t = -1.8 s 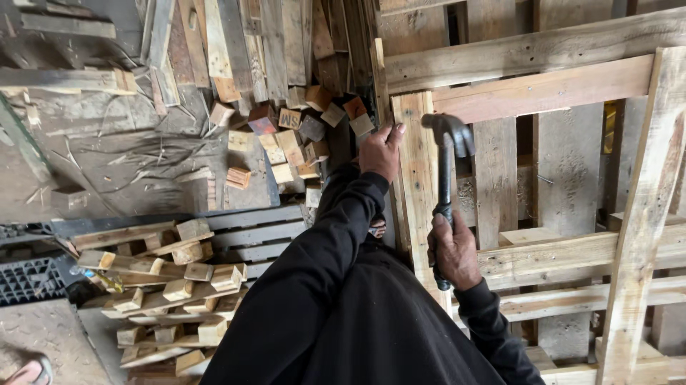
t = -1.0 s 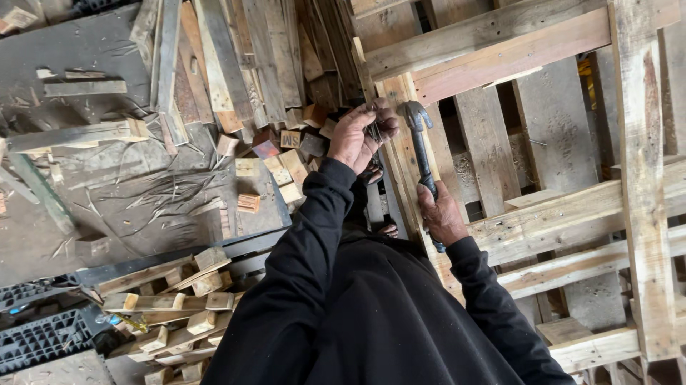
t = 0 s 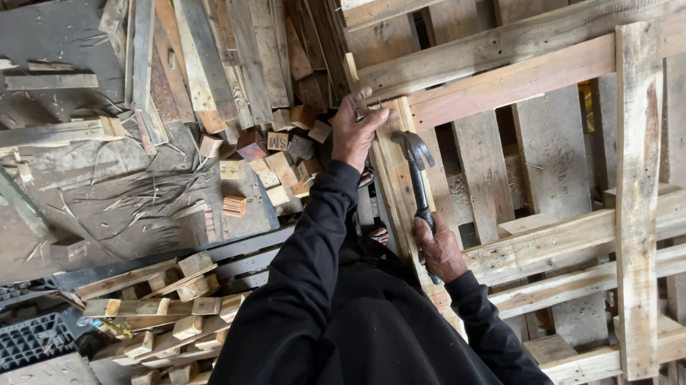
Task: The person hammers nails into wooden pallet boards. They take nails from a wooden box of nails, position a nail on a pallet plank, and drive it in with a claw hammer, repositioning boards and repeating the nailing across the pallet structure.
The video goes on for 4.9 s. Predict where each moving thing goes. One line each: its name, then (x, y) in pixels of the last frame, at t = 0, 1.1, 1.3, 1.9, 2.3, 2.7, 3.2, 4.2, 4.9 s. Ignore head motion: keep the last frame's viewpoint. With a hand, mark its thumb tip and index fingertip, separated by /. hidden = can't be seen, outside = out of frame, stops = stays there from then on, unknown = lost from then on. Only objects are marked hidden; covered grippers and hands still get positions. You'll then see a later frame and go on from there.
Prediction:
claw hammer with black grip: (419, 192) (462, 160) (458, 156) (444, 187) (441, 198) (437, 195) (449, 168) (507, 129) (494, 131)
left hand: (382, 109)/(379, 103) (400, 112)/(402, 102) (401, 112)/(402, 102) (393, 104)/(391, 103) (381, 137)/(375, 136) (390, 137)/(380, 129) (390, 133)/(378, 125) (386, 126)/(382, 121) (372, 133)/(369, 136)
right hand: (417, 221)/(418, 227) (445, 199)/(443, 202) (445, 198)/(443, 204) (440, 225)/(436, 231) (434, 229)/(433, 237) (436, 224)/(433, 235) (468, 202)/(461, 197) (509, 173)/(506, 158) outside/(682, 162)

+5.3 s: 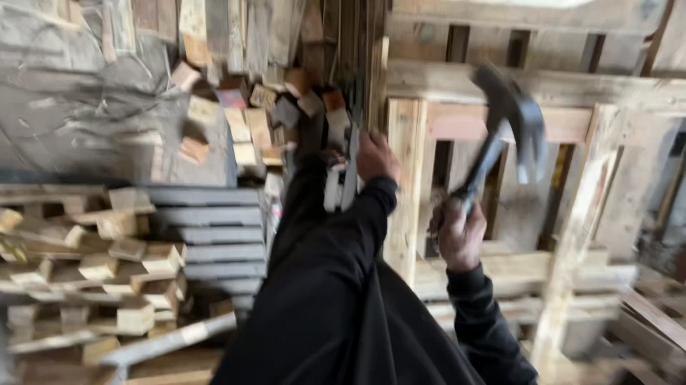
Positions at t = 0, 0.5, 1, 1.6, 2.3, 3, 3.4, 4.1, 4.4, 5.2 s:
claw hammer with black grip: (482, 163) (450, 122) (459, 222) outside (347, 357) (361, 283) (355, 291) (343, 332) (310, 359) (343, 360)
left hand: (378, 129)/(377, 134) (374, 126)/(376, 135) (389, 115)/(382, 113) (389, 220)/(379, 208) (394, 236)/(390, 225) (393, 271)/(389, 252) (390, 268)/(381, 254) (392, 264)/(382, 245) (387, 266)/(393, 249) (393, 256)/(390, 241)
right hand: (456, 203)/(448, 214) (453, 155)/(445, 167) (446, 250)/(429, 254) outside (323, 379)/(317, 384) (345, 323)/(348, 335) (339, 325)/(340, 340) (323, 352)/(313, 348) (282, 361)/(270, 359) (305, 359)/(298, 355)

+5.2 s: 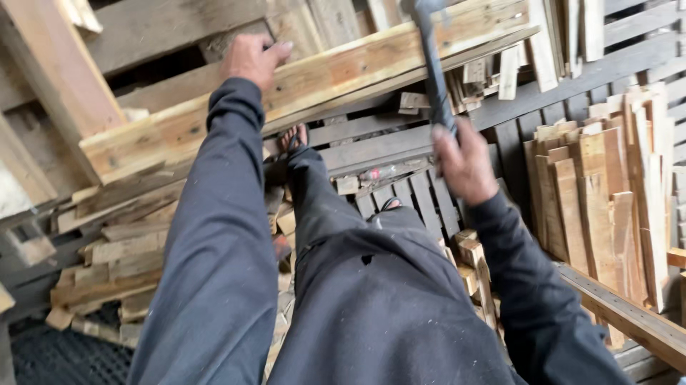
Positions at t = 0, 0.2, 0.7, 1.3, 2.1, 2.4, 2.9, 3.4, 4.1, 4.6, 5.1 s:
claw hammer with black grip: (434, 75) (525, 62) (440, 136) (391, 38) (405, 34) (405, 118) (391, 116) (392, 117) (392, 122) (392, 121) (391, 128)
handful of dark nails: hidden hidden hidden hidden hidden (243, 33) (302, 123) (326, 115) (307, 124) hidden hidden
left hand: (290, 46)/(280, 56) (292, 48)/(280, 57) (292, 47)/(286, 57) (308, 63)/(298, 76) (300, 58)/(288, 61) (251, 27)/(260, 29) (284, 97)/(293, 97) (311, 98)/(319, 93) (293, 96)/(311, 97) (312, 56)/(308, 61) (321, 63)/(315, 55)
right hand: (437, 131)/(439, 139) (510, 92)/(516, 106) (434, 177)/(430, 179) (405, 29)/(411, 67) (407, 36)/(416, 61) (404, 161)/(404, 161) (398, 163)/(399, 160) (398, 159)/(400, 162) (394, 161)/(400, 164) (394, 163)/(400, 167) (392, 165)/(402, 172)

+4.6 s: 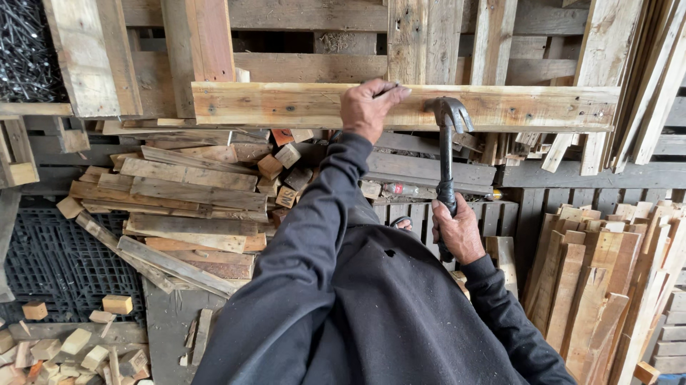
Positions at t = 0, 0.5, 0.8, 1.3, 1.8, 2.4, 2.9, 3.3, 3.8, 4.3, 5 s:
claw hammer with black grip: (446, 166) (442, 171) (460, 162) (479, 145) (587, 172) (460, 153) (447, 154) (441, 148) outside stops
handful of dark nails: hidden hidden hidden hidden hidden hidden (339, 53) (353, 73) outside hidden hidden
left hand: (405, 90)/(398, 92) (408, 97)/(405, 89) (412, 100)/(406, 95) (405, 101)/(398, 92) (350, 36)/(352, 52) (348, 32)/(342, 45) (348, 40)/(343, 55) (369, 59)/(355, 71) outside outside outside
right hand: (434, 202)/(438, 207) (432, 204)/(437, 212) (449, 202)/(446, 206) (477, 192)/(467, 197) (554, 159)/(535, 161) (478, 165)/(474, 182) (463, 172)/(464, 189) (444, 183)/(441, 201) (518, 54)/(537, 41) outside outside

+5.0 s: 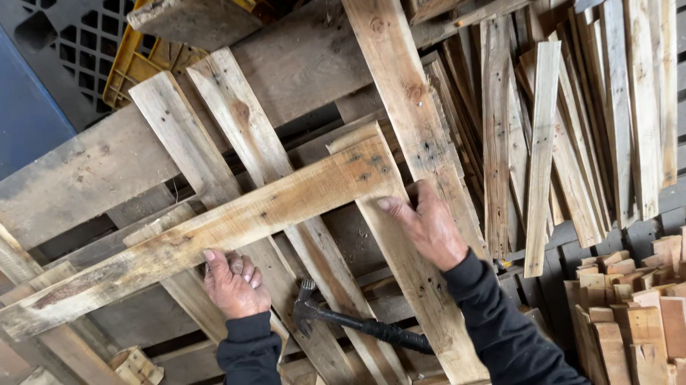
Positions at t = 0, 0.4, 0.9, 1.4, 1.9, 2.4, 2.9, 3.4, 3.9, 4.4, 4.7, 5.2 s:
claw hammer with black grip: (356, 323) (356, 323) (356, 323) (356, 323) (356, 323) (356, 323) (356, 323) (356, 323) (358, 290) (357, 278) (398, 278) (422, 269)
handful of dark nails: hidden hidden hidden hidden hidden hidden hidden (262, 180) (294, 263) (292, 281) (282, 292) (339, 203)
pale plank with a dark reddish bark streak: (220, 229) (219, 223) (216, 228) (225, 217) (226, 216) (217, 217) (206, 205) (206, 204) (207, 212) stops
left hand: (204, 254)/(227, 261) (208, 246)/(229, 253) (292, 239)/(237, 186) (290, 230)/(240, 186) (290, 228)/(241, 185) (296, 222)/(248, 175) (310, 200)/(261, 149) (289, 189)/(279, 166) (283, 240)/(291, 230) (278, 264)/(285, 259) (272, 262)/(285, 255) (333, 189)/(334, 192)
right hand: (386, 202)/(400, 192) (405, 190)/(412, 183) (385, 175)/(401, 150) (395, 169)/(406, 149) (394, 170)/(403, 150) (400, 162)/(409, 144) (412, 129)/(420, 116) (429, 133)/(439, 109) (384, 315)/(383, 287) (377, 307)/(376, 292) (392, 317)/(391, 305) (414, 308)/(418, 301)

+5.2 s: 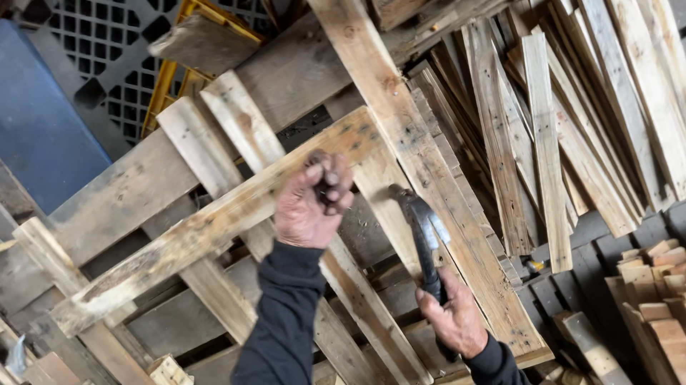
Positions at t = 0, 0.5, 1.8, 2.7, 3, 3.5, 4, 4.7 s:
claw hammer with black grip: (426, 257) (427, 280) (457, 218) (452, 224) (437, 196) (439, 162) (498, 173) (428, 154)
handful of dark nails: (323, 184) (312, 158) (333, 215) hidden hidden hidden (355, 109) (297, 93)
left hand: (314, 171)/(318, 175) (303, 130)/(326, 127) (356, 214)/(367, 208) (365, 118)/(361, 107) (367, 113)/(363, 100) (381, 110)/(379, 95) (364, 96)/(358, 88) (301, 76)/(307, 79)
right hand: (420, 295)/(425, 289) (423, 321)/(422, 305) (416, 252)/(426, 244) (438, 270)/(441, 263) (440, 241)/(446, 244) (443, 214)/(447, 219) (480, 259)/(469, 234) (482, 192)/(483, 194)

